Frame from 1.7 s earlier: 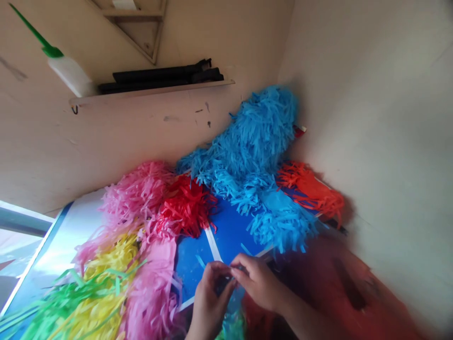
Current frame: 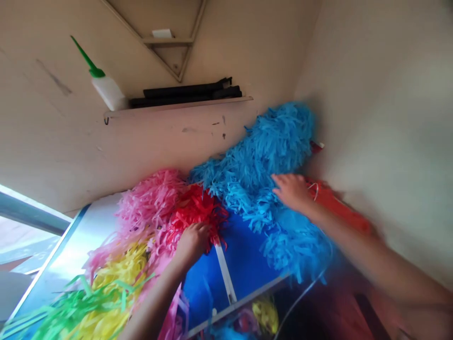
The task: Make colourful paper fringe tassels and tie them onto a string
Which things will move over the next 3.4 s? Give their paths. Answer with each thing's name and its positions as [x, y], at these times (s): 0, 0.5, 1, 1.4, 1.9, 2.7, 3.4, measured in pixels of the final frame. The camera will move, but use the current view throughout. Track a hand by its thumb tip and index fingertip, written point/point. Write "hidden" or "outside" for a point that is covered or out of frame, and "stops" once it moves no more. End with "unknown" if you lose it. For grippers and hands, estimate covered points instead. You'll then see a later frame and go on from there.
thin white strip: [322, 269] [313, 218] stops
red paper fringe bunch: [197, 212] [195, 212] [194, 213] [193, 218] stops
left hand: [208, 231]/[214, 227] [194, 225]/[194, 224] [209, 206]/[204, 205] [194, 204]/[195, 206] [195, 205]/[193, 209] [195, 209]/[192, 212] [189, 207]/[187, 209]
right hand: [274, 188]/[272, 176] [214, 206]/[211, 208] [217, 204]/[213, 202] [207, 206]/[204, 206] [198, 202]/[199, 207] [198, 205]/[197, 209] [197, 207]/[198, 210]

